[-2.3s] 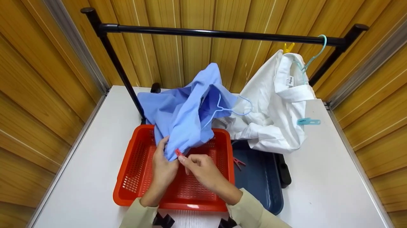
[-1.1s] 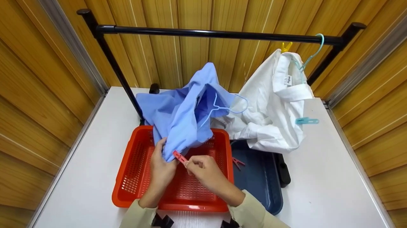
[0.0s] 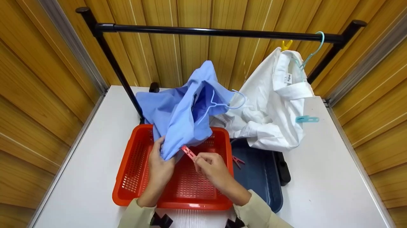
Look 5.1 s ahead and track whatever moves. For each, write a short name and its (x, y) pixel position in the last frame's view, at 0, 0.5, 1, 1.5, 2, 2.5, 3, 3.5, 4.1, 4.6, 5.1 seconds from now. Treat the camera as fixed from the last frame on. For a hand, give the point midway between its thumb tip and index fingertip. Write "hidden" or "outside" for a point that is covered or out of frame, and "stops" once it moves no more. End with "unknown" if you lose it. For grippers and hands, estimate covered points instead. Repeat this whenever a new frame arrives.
light blue wire hanger: (207, 103) (205, 102) (204, 101) (203, 100) (202, 99) (202, 99) stops
red clothespin: (189, 153) (195, 151) (201, 148) (208, 145) (215, 145) (221, 145) (228, 146) (232, 147) (239, 147) (239, 150) (237, 155)
left hand: (176, 145) (173, 145) (171, 145) (171, 144) (170, 144) stops
right hand: (200, 167) (204, 164) (208, 161) (216, 158) (223, 157) (228, 157) (235, 158) (239, 159) (244, 158) (244, 160) (242, 165)

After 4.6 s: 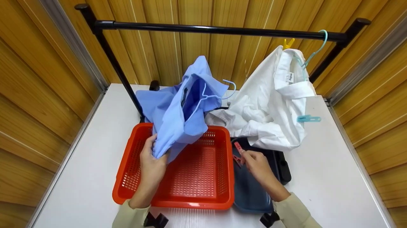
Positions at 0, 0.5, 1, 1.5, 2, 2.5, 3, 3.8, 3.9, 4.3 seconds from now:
light blue wire hanger: (200, 96) (199, 96) (199, 96) (199, 96) (200, 96) (200, 97) (200, 96) (203, 100) (204, 101) (208, 106)
red clothespin: (240, 149) (237, 155) (237, 159) (238, 163) (238, 166) (238, 166) stops
right hand: (244, 159) (242, 164) (241, 169) (241, 172) (239, 175) (239, 176) (240, 178) (244, 166) (244, 164) (242, 157)

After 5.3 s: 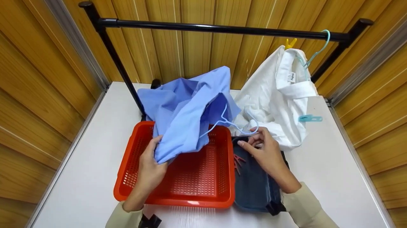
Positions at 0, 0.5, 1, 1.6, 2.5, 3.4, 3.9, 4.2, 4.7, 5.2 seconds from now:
light blue wire hanger: (218, 118) (219, 125) (221, 129) (222, 134) (223, 135) (222, 137) (220, 138) (219, 138) (218, 138) (222, 136)
left hand: (172, 147) (170, 148) (170, 149) (170, 149) (177, 150) (187, 149) (195, 147) (194, 144) (186, 145) (180, 144)
right hand: (249, 139) (250, 135) (247, 137) (241, 141) (244, 144) (243, 151) (241, 153) (240, 153) (239, 153) (243, 152)

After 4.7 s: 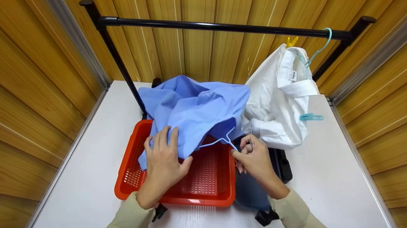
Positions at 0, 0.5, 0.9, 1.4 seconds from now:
light blue wire hanger: (219, 137) (223, 135) (224, 134) (226, 134)
left hand: (187, 143) (181, 143) (178, 143) (176, 141)
right hand: (240, 152) (243, 151) (245, 150) (247, 148)

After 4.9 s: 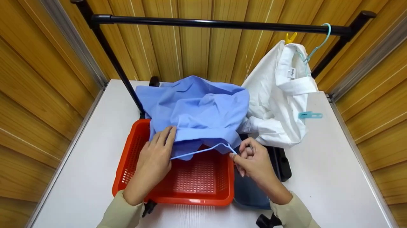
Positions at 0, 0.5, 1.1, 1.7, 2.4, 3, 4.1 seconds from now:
light blue wire hanger: (217, 144) (213, 140) (213, 140) (215, 147) (216, 148) (214, 151) (206, 147)
left hand: (175, 140) (170, 140) (170, 143) (172, 147) (176, 148) (175, 150) (164, 153)
right hand: (239, 156) (250, 136) (242, 139) (235, 136) (229, 140) (235, 139) (238, 139)

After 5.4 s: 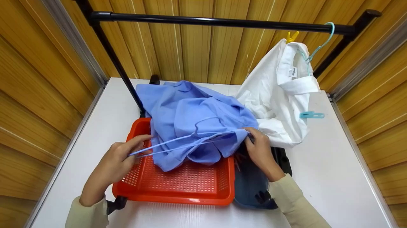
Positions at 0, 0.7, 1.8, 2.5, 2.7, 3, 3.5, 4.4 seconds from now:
light blue wire hanger: (193, 137) (189, 135) (173, 131) (162, 110) (160, 105) (155, 95) (148, 82) (142, 67)
left hand: (149, 147) (142, 147) (127, 145) (128, 136) (129, 133) (128, 129) (130, 124) (125, 112)

